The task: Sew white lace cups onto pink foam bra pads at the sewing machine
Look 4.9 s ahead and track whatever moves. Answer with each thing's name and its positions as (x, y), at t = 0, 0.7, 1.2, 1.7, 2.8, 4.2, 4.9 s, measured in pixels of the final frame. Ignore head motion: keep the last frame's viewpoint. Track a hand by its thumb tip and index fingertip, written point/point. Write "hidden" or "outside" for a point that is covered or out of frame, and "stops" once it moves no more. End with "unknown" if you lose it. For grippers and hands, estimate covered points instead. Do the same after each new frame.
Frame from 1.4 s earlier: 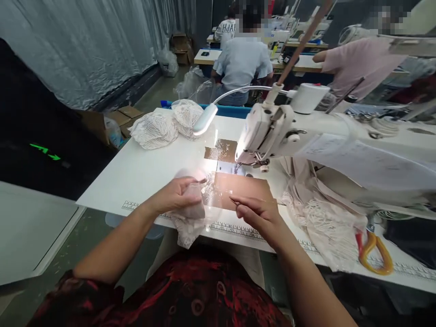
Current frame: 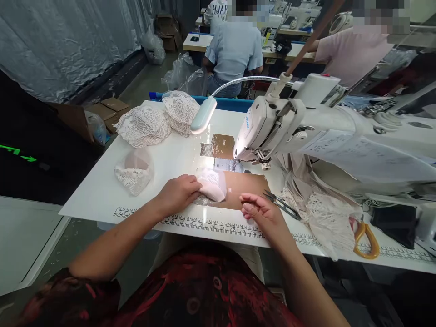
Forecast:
white lace cup on pink foam pad: (211, 184) (270, 227) (207, 234) (225, 237) (221, 213) (229, 196) (213, 218)
left hand: (199, 193)/(204, 193) (202, 220)/(213, 205) (213, 256)/(237, 224) (216, 246)/(217, 251) (213, 193)/(213, 206) (219, 234)/(214, 242) (212, 226)/(214, 213)
right hand: (246, 204)/(241, 196) (292, 223)/(280, 213) (223, 256)/(221, 259) (258, 230)/(269, 235) (234, 225)/(227, 210) (244, 189)/(242, 192) (222, 207)/(225, 215)

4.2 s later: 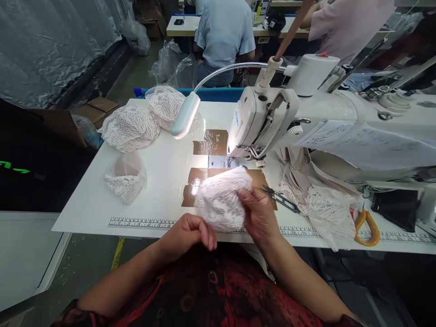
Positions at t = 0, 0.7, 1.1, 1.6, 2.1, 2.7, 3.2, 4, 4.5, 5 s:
white lace cup on pink foam pad: (222, 199) (207, 225) (208, 230) (207, 229) (220, 213) (220, 200) (218, 201) (208, 214) (212, 220) (216, 229)
left hand: (214, 241)/(209, 250) (206, 234)/(209, 218) (207, 217)/(207, 218) (209, 212)/(206, 211) (212, 223)/(216, 215) (212, 214)/(214, 199) (216, 217)/(214, 192) (194, 226)/(198, 195) (214, 206)/(209, 211) (221, 224)/(214, 222)
right hand: (238, 191)/(237, 194) (215, 213)/(219, 221) (211, 215)/(216, 222) (212, 211)/(212, 214) (227, 197)/(226, 201) (238, 182)/(238, 180) (236, 184)/(233, 180) (215, 209)/(220, 210) (214, 209)/(214, 211) (221, 214)/(224, 219)

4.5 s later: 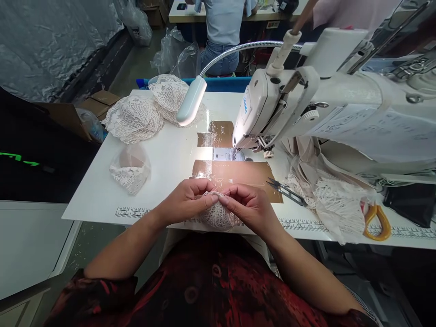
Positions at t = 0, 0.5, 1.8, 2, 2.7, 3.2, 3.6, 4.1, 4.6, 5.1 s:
white lace cup on pink foam pad: (217, 211) (219, 218) (228, 224) (222, 227) (206, 167) (214, 173) (214, 169) (214, 163) (213, 158) (196, 171)
left hand: (219, 197)/(214, 201) (227, 213)/(220, 212) (237, 217)/(222, 221) (237, 215)/(219, 216) (225, 164)/(220, 173) (236, 177)/(234, 180) (233, 167)/(236, 165) (231, 162)/(236, 159) (228, 160)/(233, 152) (190, 162)/(191, 155)
right hand: (220, 199)/(219, 201) (227, 204)/(230, 210) (236, 213)/(240, 215) (236, 213)/(240, 214) (260, 179)/(255, 181) (243, 181)/(236, 183) (245, 173)/(233, 167) stops

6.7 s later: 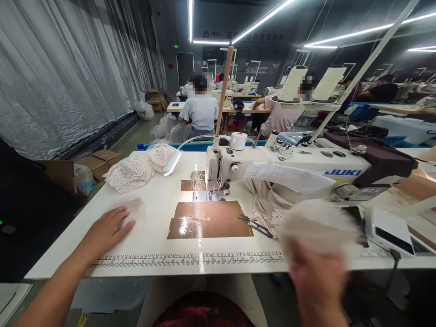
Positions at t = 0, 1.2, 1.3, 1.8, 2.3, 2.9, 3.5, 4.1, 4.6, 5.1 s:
white lace cup on pink foam pad: hidden (202, 249) (202, 251) (203, 240) (204, 234) (201, 235) (201, 244) (213, 245) (215, 232) (197, 251)
left hand: (137, 225)/(135, 215) (184, 257)/(193, 239) (183, 257)/(191, 242) (174, 226)/(188, 228) (188, 240)/(195, 228) (182, 221)/(190, 217) (180, 232)/(178, 236) (181, 225)/(200, 227) (185, 265)/(186, 270) (190, 250)/(195, 243)

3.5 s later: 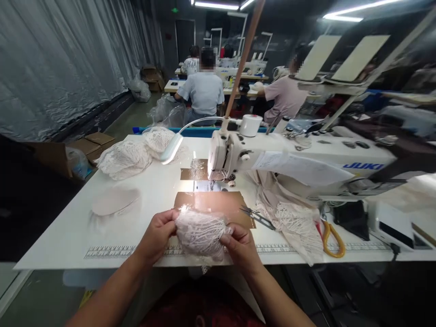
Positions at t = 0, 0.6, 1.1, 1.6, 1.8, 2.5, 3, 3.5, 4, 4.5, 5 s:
white lace cup on pink foam pad: (202, 234) (216, 237) (217, 223) (195, 242) (196, 241) (195, 245) (205, 226) (207, 223) (191, 255) (196, 249) hidden
left hand: (181, 223)/(179, 228) (182, 219)/(202, 220) (187, 259)/(188, 265) (192, 244)/(197, 236) (193, 242)/(195, 242) (197, 227)/(197, 232) (192, 234)/(197, 240) (183, 233)/(195, 227) (198, 241)/(198, 241) (203, 230)/(202, 235) unknown
right hand: (221, 235)/(224, 241) (230, 226)/(227, 227) (233, 210)/(232, 210) (199, 233)/(199, 237) (201, 226)/(202, 234) (200, 225)/(201, 225) (223, 204)/(223, 205) (224, 204)/(224, 203) (198, 237)/(201, 242) (203, 227)/(209, 233) (229, 206)/(228, 210)

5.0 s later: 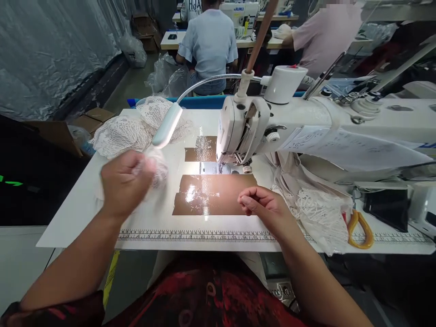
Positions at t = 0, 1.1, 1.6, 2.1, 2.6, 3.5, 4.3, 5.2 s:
white lace cup on pink foam pad: hidden (201, 174) (201, 172) (201, 171) (207, 203) (206, 193) (203, 189) (199, 189)
right hand: (242, 197)/(239, 200) (229, 185)/(220, 179) (229, 183)/(220, 176) (231, 185)/(220, 177) (234, 186)/(220, 180) (229, 184)/(221, 178) (239, 193)/(225, 190) (237, 205)/(223, 199)

